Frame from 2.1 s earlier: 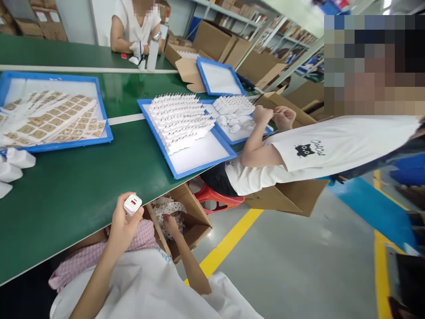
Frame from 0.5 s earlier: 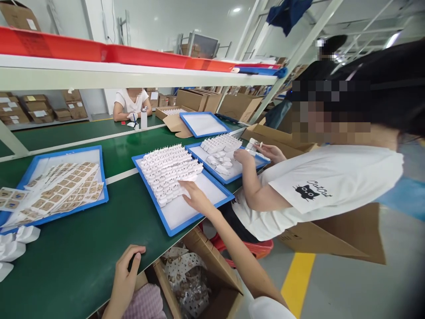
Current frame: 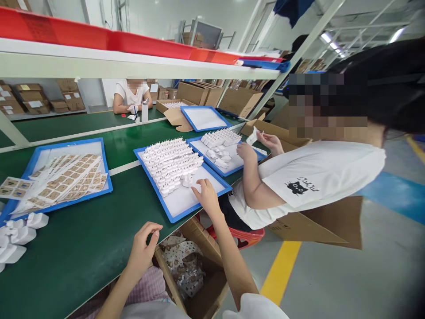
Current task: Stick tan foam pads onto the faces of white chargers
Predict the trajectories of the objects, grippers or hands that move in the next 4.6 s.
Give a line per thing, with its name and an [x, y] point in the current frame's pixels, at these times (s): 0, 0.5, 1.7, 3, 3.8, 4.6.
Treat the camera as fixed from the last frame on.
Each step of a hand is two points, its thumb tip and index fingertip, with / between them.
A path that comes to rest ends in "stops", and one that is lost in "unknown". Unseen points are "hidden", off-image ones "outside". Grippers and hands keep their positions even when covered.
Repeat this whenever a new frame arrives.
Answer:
white USB charger: [197, 187] [177, 214] outside [149, 282] [152, 287] [160, 289]
left hand: [158, 228]/[163, 231] [165, 243]/[158, 213] outside/[150, 317] [156, 303]/[149, 265] [159, 318]/[154, 271] [173, 313]/[159, 272]
right hand: [193, 186]/[193, 184] [182, 209]/[176, 206] outside [153, 304]/[152, 309] [156, 301]/[155, 314] [170, 294]/[168, 308]

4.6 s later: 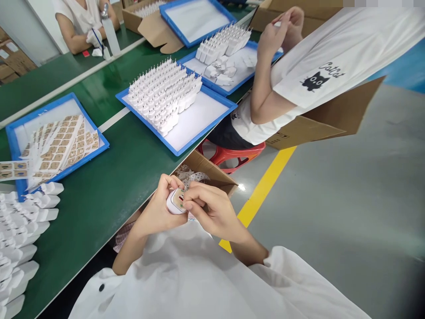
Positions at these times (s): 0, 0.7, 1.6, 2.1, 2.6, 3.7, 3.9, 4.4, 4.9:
white USB charger: [177, 201] [172, 180] [200, 51] [187, 61] hidden hidden hidden hidden hidden
left hand: [191, 213]/[173, 192] [180, 182]/[173, 173] [153, 160]/[155, 160] unknown
right hand: [185, 200]/[186, 210] [183, 176]/[184, 170] [194, 48]/[198, 48] [182, 63]/[185, 59] [202, 85]/[195, 80] [188, 165]/[183, 163] [179, 163]/[170, 163] [174, 164]/[169, 164] [173, 168]/[169, 161]

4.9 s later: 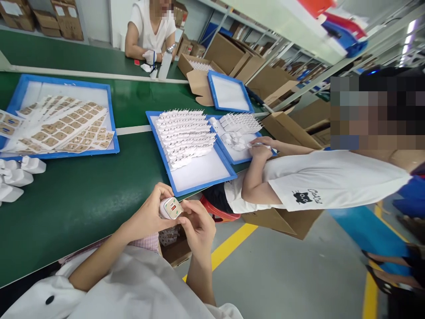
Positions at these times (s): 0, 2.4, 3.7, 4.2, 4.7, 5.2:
white USB charger: [171, 208] [159, 190] [236, 140] hidden hidden hidden
white USB charger: hidden hidden hidden [195, 158] [158, 202] [149, 223]
left hand: [181, 217]/[169, 201] [166, 191]/[160, 184] [164, 189]/[164, 187] [162, 190]/[163, 188] [172, 210]/[167, 202] [157, 229]/[157, 219]
right hand: [179, 213]/[179, 205] [181, 206]/[183, 200] [229, 140]/[233, 133] [198, 163]/[195, 156] [173, 213]/[171, 212] [156, 228]/[150, 239]

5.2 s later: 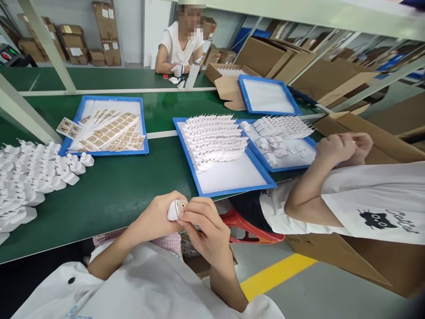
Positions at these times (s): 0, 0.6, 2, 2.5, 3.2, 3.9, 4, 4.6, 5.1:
white USB charger: [177, 210] [177, 209] [185, 222] [185, 220] [182, 219] [183, 219] [183, 220] [184, 223] [186, 228]
left hand: [183, 219]/[183, 210] [179, 216]/[182, 209] [190, 228]/[190, 220] [189, 228]/[190, 219] [187, 220]/[189, 217] [188, 226]/[188, 218] [188, 226]/[188, 218] [191, 228]/[189, 222] [200, 230]/[195, 223]
right hand: [183, 214]/[178, 221] [183, 213]/[179, 215] [187, 228]/[185, 233] [186, 226]/[183, 230] [189, 219]/[189, 231] [185, 225]/[186, 232] [185, 225]/[185, 230] [190, 227]/[189, 235] [240, 210]/[230, 208]

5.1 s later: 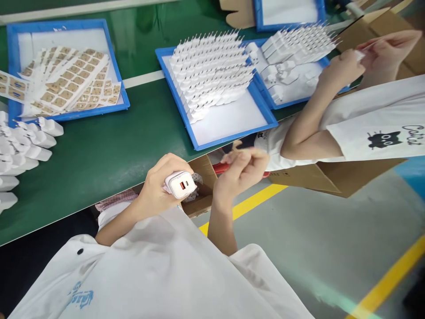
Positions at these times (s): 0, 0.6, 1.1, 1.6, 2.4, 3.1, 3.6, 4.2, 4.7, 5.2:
white USB charger: [181, 185] [190, 161] [316, 69] hidden hidden hidden hidden hidden hidden hidden
white USB charger: hidden hidden hidden hidden [218, 115] [166, 186] [161, 194] [168, 196] stops
left hand: [197, 184]/[191, 178] [202, 167]/[196, 153] [185, 147]/[185, 142] [187, 148]/[188, 151] [188, 149]/[191, 148] [184, 205]/[178, 182] [180, 215]/[169, 195] [182, 219]/[176, 198] [170, 215]/[179, 195] [171, 215]/[176, 200]
right hand: [240, 154]/[227, 155] [193, 171]/[195, 159] [308, 64]/[310, 66] [315, 37]/[327, 30] [218, 119]/[222, 115] [173, 195]/[163, 193] [170, 204]/[162, 201] [173, 204]/[174, 206] [175, 195]/[172, 203] [172, 192]/[174, 206]

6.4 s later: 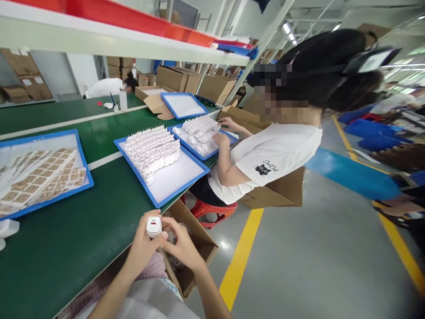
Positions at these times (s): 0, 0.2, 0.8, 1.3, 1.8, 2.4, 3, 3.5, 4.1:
white USB charger: hidden hidden hidden hidden [157, 182] [128, 234] [126, 245] stops
left hand: [163, 229]/[158, 216] [165, 222]/[160, 206] [149, 204]/[151, 208] [149, 206]/[153, 210] [145, 203]/[147, 203] [132, 236]/[130, 228] [128, 243]/[131, 238] [133, 240]/[132, 238] [136, 240]/[133, 240]
right hand: [157, 235]/[156, 223] [157, 225]/[155, 215] unknown

